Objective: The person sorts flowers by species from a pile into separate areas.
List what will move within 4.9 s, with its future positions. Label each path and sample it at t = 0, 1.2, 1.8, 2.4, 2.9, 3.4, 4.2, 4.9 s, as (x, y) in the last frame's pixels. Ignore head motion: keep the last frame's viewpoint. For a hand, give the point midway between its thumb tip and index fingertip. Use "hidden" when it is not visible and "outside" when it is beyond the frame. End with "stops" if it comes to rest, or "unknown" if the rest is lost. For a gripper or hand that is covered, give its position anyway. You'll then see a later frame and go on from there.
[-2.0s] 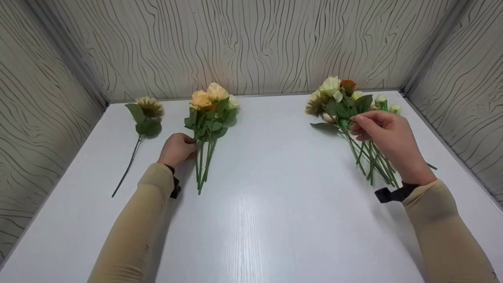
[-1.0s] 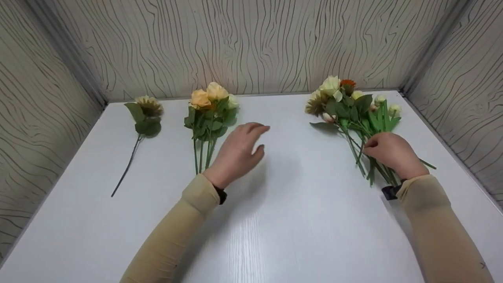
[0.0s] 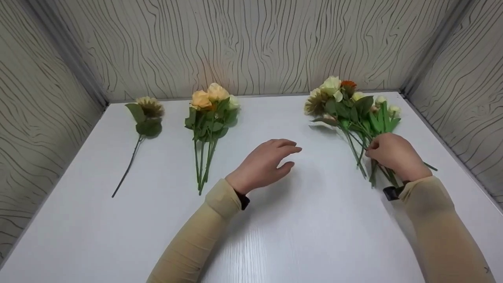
cream sunflower: (332, 115) (301, 77) (266, 90) (269, 86) (189, 87) (115, 122) (123, 113) (126, 131)
left hand: (303, 164) (293, 134) (281, 125) (281, 127) (199, 117) (129, 145) (144, 128) (295, 152)
right hand: (371, 161) (313, 144) (284, 167) (282, 171) (295, 155) (297, 154) (312, 145) (387, 150)

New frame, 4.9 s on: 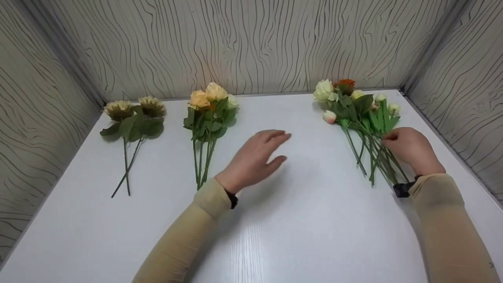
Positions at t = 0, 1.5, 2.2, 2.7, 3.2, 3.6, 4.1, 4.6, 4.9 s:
white rose: (338, 106) (280, 102) (285, 110) (276, 103) (229, 118) (231, 122) stops
left hand: (294, 152) (296, 137) (297, 140) (280, 137) (224, 146) (223, 148) (226, 147) (269, 141) (311, 161)
right hand: (387, 148) (306, 161) (294, 171) (300, 160) (307, 154) (307, 155) (312, 156) (368, 145) (379, 150)

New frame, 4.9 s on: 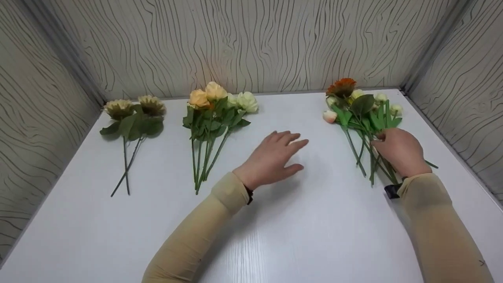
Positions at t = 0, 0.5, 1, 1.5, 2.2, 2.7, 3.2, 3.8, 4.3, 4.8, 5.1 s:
orange sunflower: (362, 106) (362, 106) (361, 106) (323, 86) (284, 92) (252, 85) (145, 98) (135, 120) stops
left hand: (311, 160) (340, 177) (331, 170) (310, 141) (306, 128) (266, 120) (159, 131) (143, 149) (141, 139) (223, 123) (298, 153)
right hand: (379, 150) (379, 155) (386, 152) (345, 138) (309, 154) (313, 150) (314, 150) (324, 153) (331, 151) (389, 143) (366, 151)

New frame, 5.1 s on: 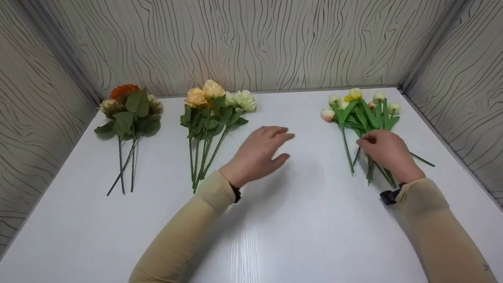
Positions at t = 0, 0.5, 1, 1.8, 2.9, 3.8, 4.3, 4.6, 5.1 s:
white tulip: (342, 128) (343, 128) (335, 108) (280, 105) (279, 124) (282, 130) stops
left hand: (296, 151) (313, 169) (304, 150) (298, 145) (261, 113) (266, 119) (272, 126) stops
right hand: (364, 149) (355, 165) (346, 150) (312, 136) (294, 135) (302, 137) (360, 130) (388, 145) (394, 165)

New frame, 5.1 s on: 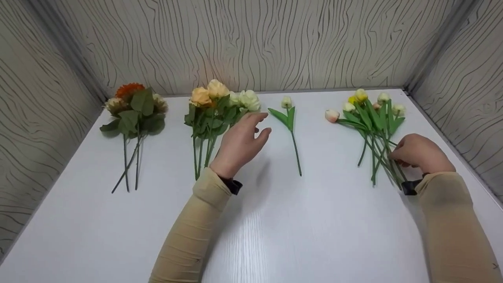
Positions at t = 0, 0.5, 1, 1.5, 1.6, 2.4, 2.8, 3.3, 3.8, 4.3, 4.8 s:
pale yellow tulip: (376, 120) (388, 114) (281, 98) (275, 96) (273, 96) (292, 113) (297, 113) (292, 127) (290, 130) (298, 127) (298, 127)
left hand: (275, 129) (278, 131) (292, 128) (287, 128) (287, 128) (302, 145) (285, 126) (285, 129) (287, 132) (295, 141) (308, 162)
right hand: (399, 167) (399, 145) (305, 142) (288, 147) (290, 145) (301, 131) (307, 126) (304, 136) (304, 142) (342, 127) (382, 148)

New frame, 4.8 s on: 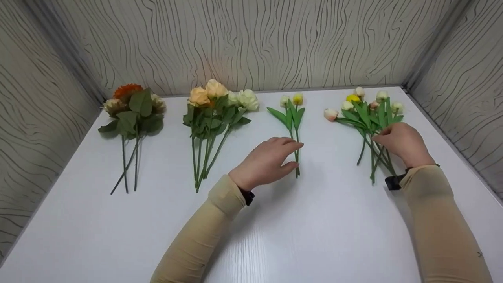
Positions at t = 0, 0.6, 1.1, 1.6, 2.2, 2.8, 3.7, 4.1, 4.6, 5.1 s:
bright yellow tulip: (367, 119) (366, 118) (308, 104) (273, 111) (279, 109) (270, 124) (281, 131) stops
cream tulip: (393, 118) (393, 118) (393, 118) (393, 118) (393, 118) (393, 118) hidden hidden (391, 130) (389, 131)
left hand: (306, 162) (304, 163) (298, 135) (296, 129) (296, 132) (280, 136) (285, 144) (289, 134) (311, 161) (310, 165)
right hand: (381, 146) (382, 152) (326, 138) (297, 159) (295, 161) (333, 128) (366, 113) (384, 112) (392, 149) (392, 152)

